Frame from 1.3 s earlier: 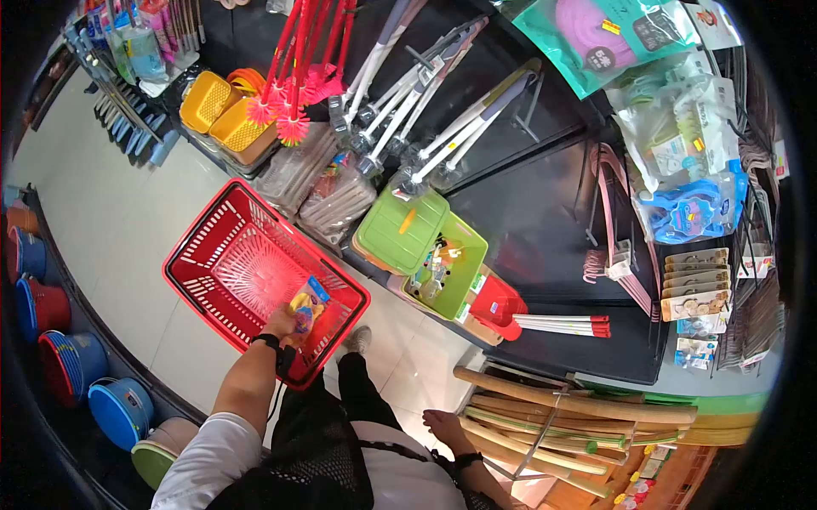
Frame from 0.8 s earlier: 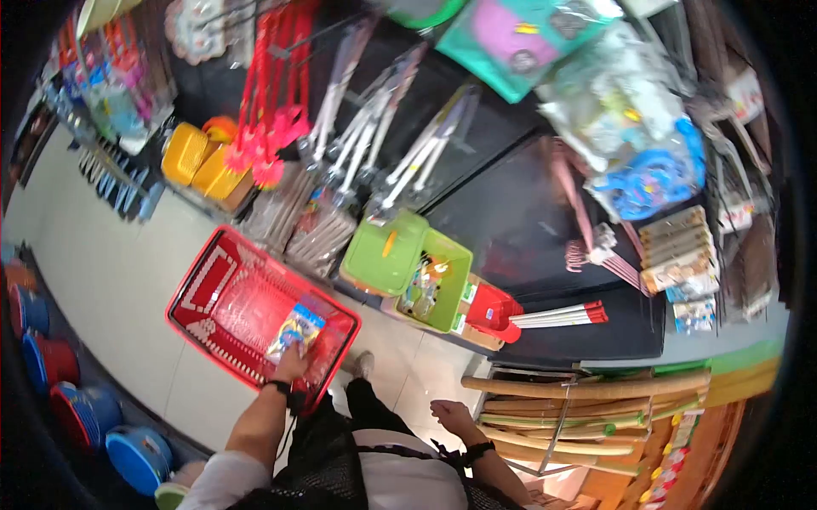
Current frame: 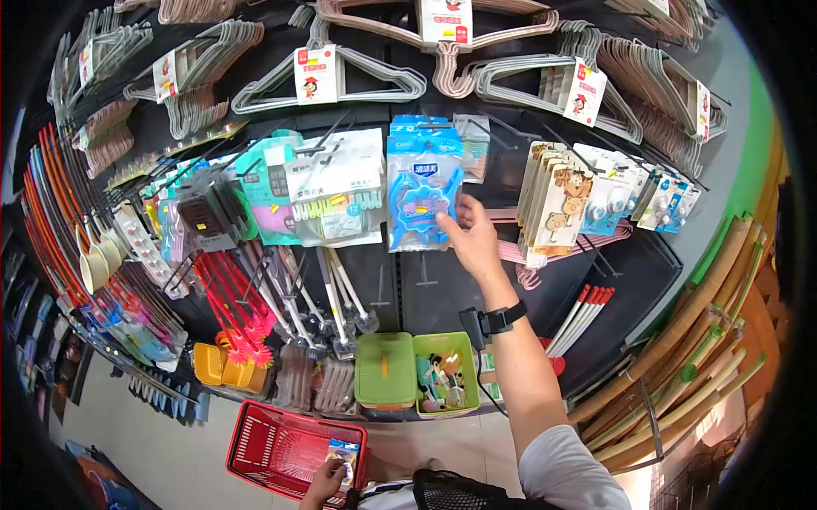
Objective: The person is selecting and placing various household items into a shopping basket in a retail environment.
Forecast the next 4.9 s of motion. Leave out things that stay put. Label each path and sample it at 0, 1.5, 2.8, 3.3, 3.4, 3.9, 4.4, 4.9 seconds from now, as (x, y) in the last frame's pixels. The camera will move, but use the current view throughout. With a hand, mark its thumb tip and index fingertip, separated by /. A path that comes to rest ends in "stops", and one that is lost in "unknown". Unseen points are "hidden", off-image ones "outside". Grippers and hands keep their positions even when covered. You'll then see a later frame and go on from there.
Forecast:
blue clothes clip packet: (423, 191) (327, 449) (332, 456) (339, 463) (342, 463) (344, 470) stops
yellow clothes clip packet with blue header: hidden (425, 185) (425, 185) (425, 185) (424, 183) (429, 200) (410, 304) (346, 428)
left hand: (343, 468)/(341, 463) (312, 459)/(308, 451) (345, 470)/(340, 466) (344, 461)/(341, 455) (353, 462)/(350, 456) (367, 457)/(364, 450) (345, 394)/(350, 374) (323, 448)/(324, 437)
right hand: (441, 218)/(459, 202) (407, 454)/(409, 447) (429, 423)/(431, 420) (451, 217)/(470, 198) (446, 204)/(466, 184) (452, 203)/(466, 210) (443, 323)/(448, 321) (374, 437)/(375, 432)

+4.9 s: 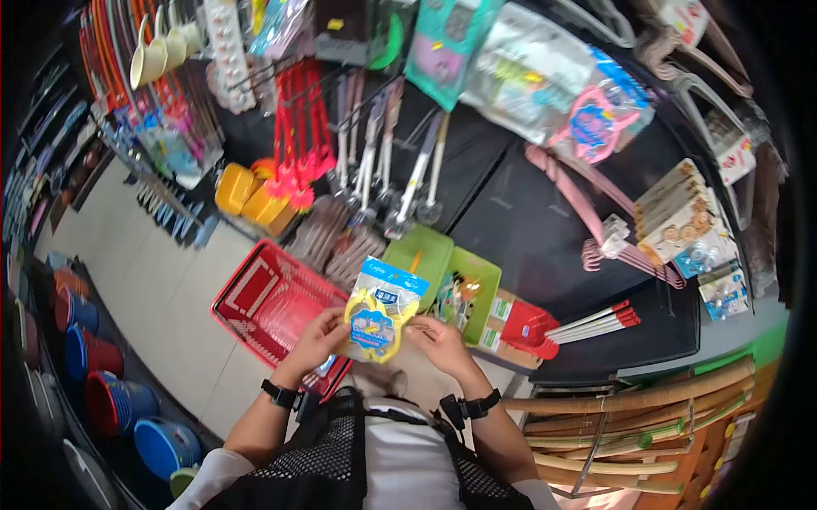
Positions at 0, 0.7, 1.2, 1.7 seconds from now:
yellow clothes clip packet with blue header: (380, 311) (321, 334) (319, 334) (331, 342)
left hand: (348, 325)/(352, 312) (309, 342)/(306, 335) (319, 344)/(313, 335) (329, 350)/(326, 340)
right hand: (412, 335)/(411, 329) (424, 392)/(427, 395) (450, 357)/(449, 359) (611, 165)/(621, 159)

